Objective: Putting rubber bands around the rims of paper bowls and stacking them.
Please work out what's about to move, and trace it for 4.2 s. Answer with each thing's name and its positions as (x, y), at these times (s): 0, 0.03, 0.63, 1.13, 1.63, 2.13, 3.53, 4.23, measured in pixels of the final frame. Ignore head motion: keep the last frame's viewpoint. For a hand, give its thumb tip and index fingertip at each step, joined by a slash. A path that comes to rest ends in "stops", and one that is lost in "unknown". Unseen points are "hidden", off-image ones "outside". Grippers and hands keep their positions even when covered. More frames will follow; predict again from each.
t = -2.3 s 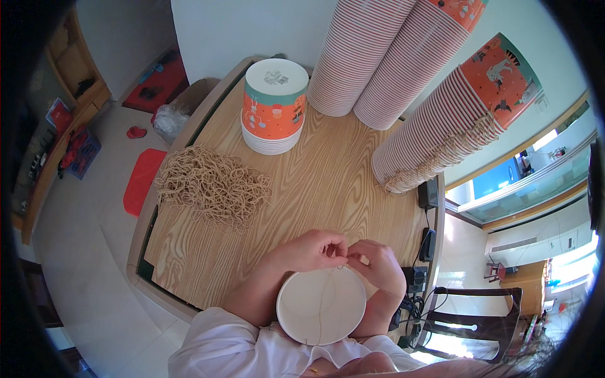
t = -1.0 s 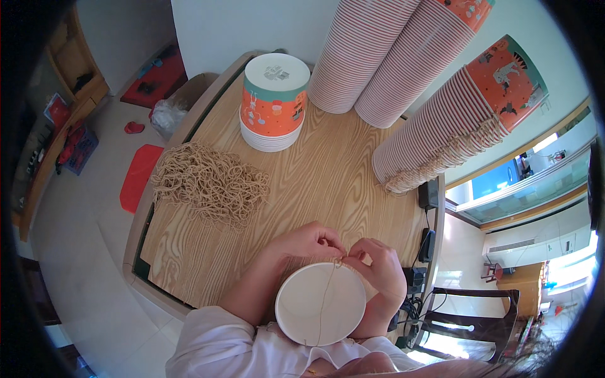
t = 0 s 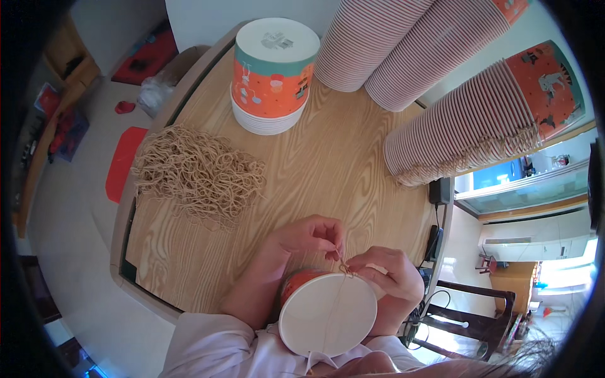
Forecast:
left hand: (334, 252)/(335, 249) (334, 249)/(335, 247) (345, 267)/(361, 251) (345, 269)/(353, 267) (349, 266)/(352, 265) (351, 265)/(356, 262) (350, 253)/(355, 252) (353, 252)/(356, 252)
right hand: (359, 276)/(352, 266) (359, 274)/(353, 263) (362, 260)/(364, 255) (356, 258)/(358, 249) (364, 265)/(365, 250) (362, 254)/(361, 246) (364, 249)/(365, 239) (365, 251)/(363, 244)

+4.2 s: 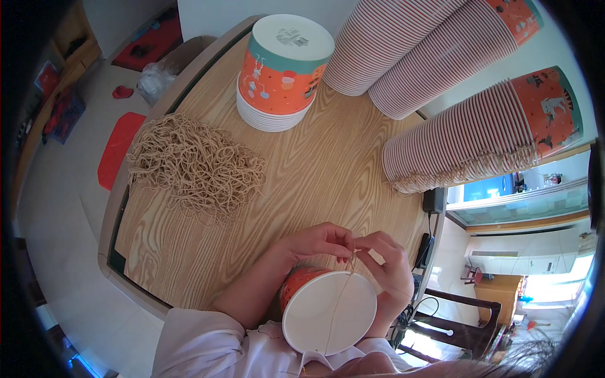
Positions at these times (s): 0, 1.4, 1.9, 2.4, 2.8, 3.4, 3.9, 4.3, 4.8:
right hand: (359, 254)/(359, 247) (354, 260)/(351, 251) (362, 249)/(362, 243) (363, 248)/(363, 243) (364, 253)/(363, 244) (360, 248)/(360, 243) (364, 245)/(365, 239) (360, 262)/(358, 252) (360, 265)/(360, 260)

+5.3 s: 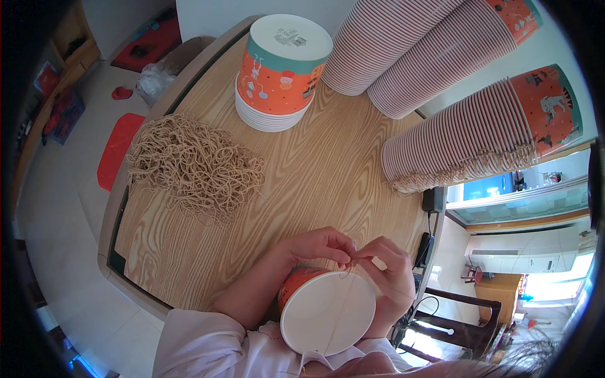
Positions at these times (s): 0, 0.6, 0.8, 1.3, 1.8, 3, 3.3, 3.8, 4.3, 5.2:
tan rubber band: (343, 300) (346, 296) (351, 295) (353, 295) (358, 295) (351, 297) (355, 297) (357, 297) (351, 294) (348, 296)
left hand: (345, 264)/(352, 264) (348, 260)/(352, 262) (351, 253)/(352, 259) (349, 250)/(353, 258) (345, 268)/(347, 268) (336, 271)/(338, 270) (330, 275)/(334, 273) (323, 275)/(328, 274) (338, 271)/(339, 271) (307, 282)/(306, 261)
right hand: (359, 263)/(359, 254) (358, 259)/(358, 250) (365, 259)/(367, 251) (366, 258)/(368, 251) (368, 262)/(371, 254) (365, 260)/(366, 253) (368, 262)/(367, 254) (368, 264)/(367, 257) (361, 254)/(357, 247) (374, 264)/(366, 265)

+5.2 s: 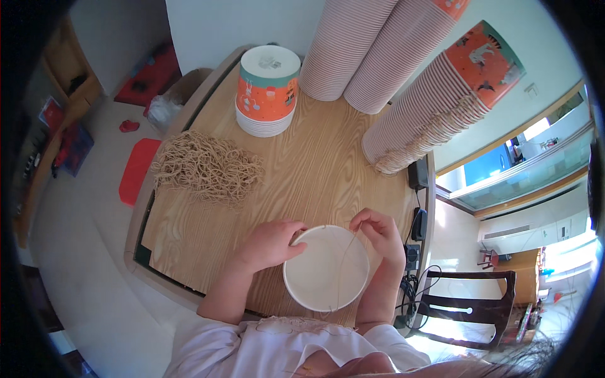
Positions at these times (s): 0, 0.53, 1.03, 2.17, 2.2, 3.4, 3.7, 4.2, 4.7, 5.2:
orange printed paper bowl: (326, 268) (293, 243) (291, 247) (294, 228) (296, 224) (537, 40) (502, 47) (486, 63) stops
tan rubber band: (343, 257) (292, 236) (285, 224) (288, 239) (290, 235) hidden hidden hidden hidden hidden
left hand: (306, 246)/(303, 230) (256, 219)/(252, 218) (256, 222)/(261, 198) (247, 238)/(253, 212) (249, 240)/(256, 213) (505, 36)/outside (469, 55)/(471, 22) (446, 80)/(457, 47) (366, 84)/(384, 59) (240, 74)/(242, 58)
right hand: (361, 226)/(354, 226) (347, 245)/(351, 245) (286, 237)/(284, 223) (334, 225)/(331, 212) (335, 225)/(332, 210) unknown

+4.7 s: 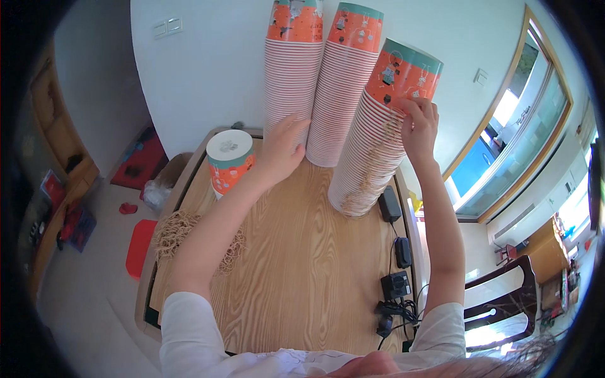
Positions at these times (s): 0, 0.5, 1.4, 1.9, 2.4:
orange printed paper bowl: (231, 161) (231, 161) (240, 163) (241, 161) (238, 148)
left hand: (300, 146)/(308, 120) (208, 160)/(206, 146) (215, 177)/(215, 181) (215, 179)/(213, 182) (211, 168)/(210, 170)
right hand: (407, 118)/(401, 108) (360, 131)/(352, 124) (265, 178)/(266, 182) (266, 177)/(266, 180) (265, 166)/(264, 169)

